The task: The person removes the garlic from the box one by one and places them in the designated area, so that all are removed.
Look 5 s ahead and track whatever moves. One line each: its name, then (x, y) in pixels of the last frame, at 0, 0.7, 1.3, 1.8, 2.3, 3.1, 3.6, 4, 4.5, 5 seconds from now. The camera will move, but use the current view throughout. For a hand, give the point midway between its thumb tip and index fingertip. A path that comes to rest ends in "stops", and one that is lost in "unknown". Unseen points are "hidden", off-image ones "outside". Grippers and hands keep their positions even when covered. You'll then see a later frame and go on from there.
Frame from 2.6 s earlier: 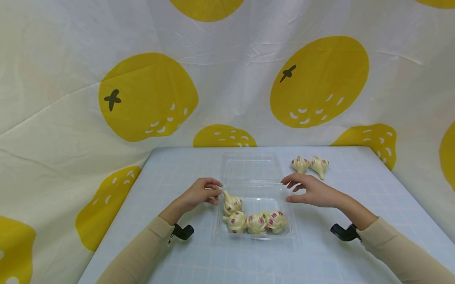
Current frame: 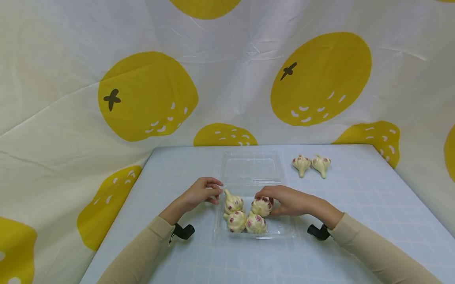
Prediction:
white garlic bulb with purple spots: (262, 206) (260, 196) (265, 190) (267, 186) (275, 180) (292, 173) (305, 167) (320, 164) (332, 160) (342, 159)
right hand: (261, 210) (259, 198) (265, 191) (266, 187) (277, 179) (295, 171) (309, 166) (324, 160) (338, 157) (346, 156)

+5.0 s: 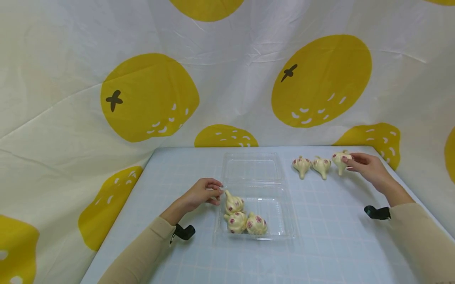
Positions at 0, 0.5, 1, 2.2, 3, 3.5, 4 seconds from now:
right hand: (347, 158) (349, 161) (348, 160) (346, 162) (350, 166) (356, 168) (343, 164)

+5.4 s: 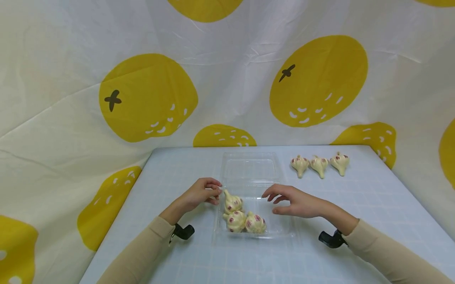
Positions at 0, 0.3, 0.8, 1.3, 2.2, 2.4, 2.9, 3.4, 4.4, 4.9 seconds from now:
white garlic bulb with purple spots: (255, 224) (255, 224) (255, 224) (258, 223) (261, 215) (261, 215) (262, 215) (261, 202) (272, 184) (285, 181)
right hand: (268, 206) (263, 212) (256, 221) (256, 226) (261, 215) (259, 216) (261, 216) (261, 205) (275, 184) (290, 180)

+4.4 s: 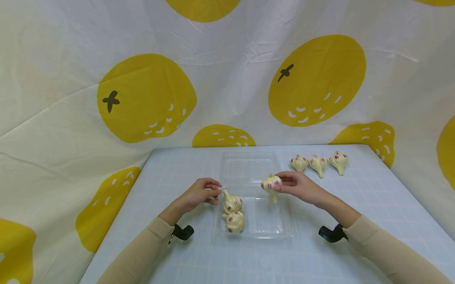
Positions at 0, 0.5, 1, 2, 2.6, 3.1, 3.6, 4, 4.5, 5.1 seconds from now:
white garlic bulb with purple spots: (272, 184) (284, 181) (297, 180) (303, 186) (301, 185) stops
right hand: (274, 184) (289, 180) (300, 179) (305, 183) (304, 183) (302, 183) (302, 184) (305, 184) (303, 181) (281, 193)

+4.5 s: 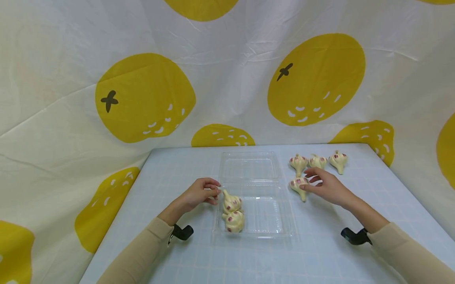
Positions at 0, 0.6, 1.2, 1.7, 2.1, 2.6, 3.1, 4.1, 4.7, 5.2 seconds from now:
white garlic bulb with purple spots: (234, 221) (234, 221) (234, 221) (234, 221) (234, 223) (243, 223) (244, 223) (249, 222) (248, 221) (251, 213)
right hand: (302, 181) (280, 192) (262, 206) (243, 218) (237, 223) (247, 223) (246, 222) (249, 223) (247, 222) (249, 212)

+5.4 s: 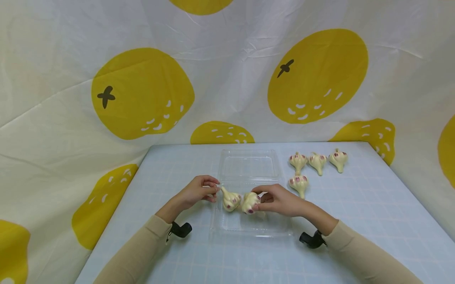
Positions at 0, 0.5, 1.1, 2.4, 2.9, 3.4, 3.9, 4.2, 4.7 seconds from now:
white garlic bulb with purple spots: (250, 203) (261, 189) (283, 179) (320, 177) (323, 181) stops
right hand: (251, 203) (262, 188) (285, 177) (326, 172) (329, 178) (328, 177) (325, 179) (325, 178) (331, 177)

